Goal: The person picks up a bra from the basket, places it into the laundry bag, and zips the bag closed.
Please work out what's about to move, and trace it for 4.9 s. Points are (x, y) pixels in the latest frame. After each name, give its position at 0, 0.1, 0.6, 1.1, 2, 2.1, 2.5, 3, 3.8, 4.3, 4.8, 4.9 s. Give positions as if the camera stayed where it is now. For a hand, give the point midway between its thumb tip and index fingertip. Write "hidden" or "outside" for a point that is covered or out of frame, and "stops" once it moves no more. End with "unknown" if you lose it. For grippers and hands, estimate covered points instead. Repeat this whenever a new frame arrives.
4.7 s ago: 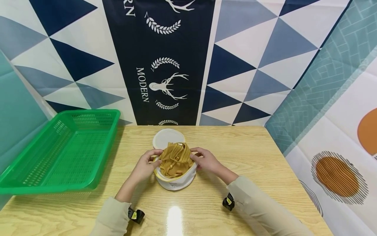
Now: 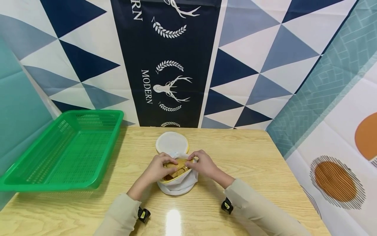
left hand: (184, 167) (184, 168) (183, 170) (184, 169) (169, 161) (170, 161) (174, 159) (178, 168) (181, 173) (181, 173) (181, 168) (178, 166)

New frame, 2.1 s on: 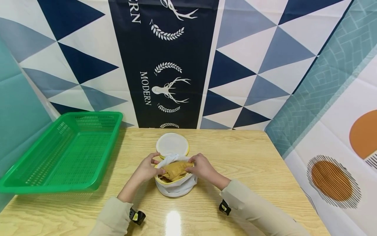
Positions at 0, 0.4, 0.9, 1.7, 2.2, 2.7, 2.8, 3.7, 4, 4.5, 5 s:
left hand: (169, 162) (173, 160) (177, 168) (180, 174) (179, 173) (179, 169) (177, 166) (182, 172) (181, 174) (180, 175) (182, 170)
right hand: (193, 167) (193, 167) (192, 166) (191, 166) (192, 159) (188, 166) (188, 166) (189, 167) (194, 161) (198, 157) (198, 158)

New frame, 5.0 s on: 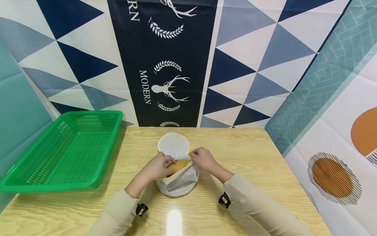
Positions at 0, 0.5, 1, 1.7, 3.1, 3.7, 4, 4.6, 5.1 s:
left hand: (182, 168) (183, 166) (184, 168) (187, 167) (179, 173) (182, 173) (181, 173) (178, 172) (173, 169)
right hand: (198, 157) (195, 153) (192, 160) (190, 164) (190, 171) (189, 174) (191, 177) (196, 169) (196, 166)

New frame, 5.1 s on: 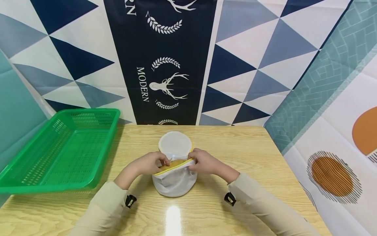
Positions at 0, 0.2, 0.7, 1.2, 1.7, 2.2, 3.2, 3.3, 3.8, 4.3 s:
left hand: (172, 168) (174, 168) (170, 158) (166, 162) (164, 157) (161, 147) (157, 143) (157, 143) (160, 142) (161, 143)
right hand: (195, 166) (194, 166) (193, 163) (200, 159) (197, 156) (199, 151) (202, 147) stops

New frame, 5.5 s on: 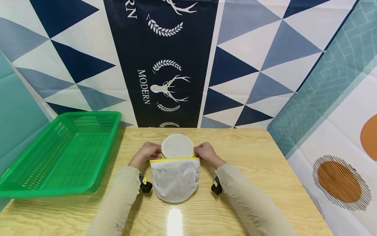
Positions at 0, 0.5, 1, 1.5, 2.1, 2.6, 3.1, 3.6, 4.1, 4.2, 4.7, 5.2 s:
left hand: (167, 148) (167, 146) (167, 145) (167, 144) (164, 146) (162, 150) (162, 154) (162, 156) (161, 156) stops
right hand: (200, 151) (199, 148) (200, 145) (200, 143) (202, 146) (201, 150) (201, 152) stops

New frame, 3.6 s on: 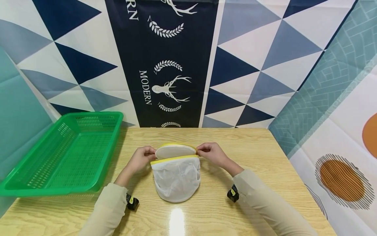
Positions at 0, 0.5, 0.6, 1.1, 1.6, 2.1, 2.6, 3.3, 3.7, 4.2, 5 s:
right hand: (202, 152) (202, 153) (202, 153) (202, 153) (203, 154) (202, 155) (202, 155) (203, 150) (200, 154) (197, 155) (196, 156)

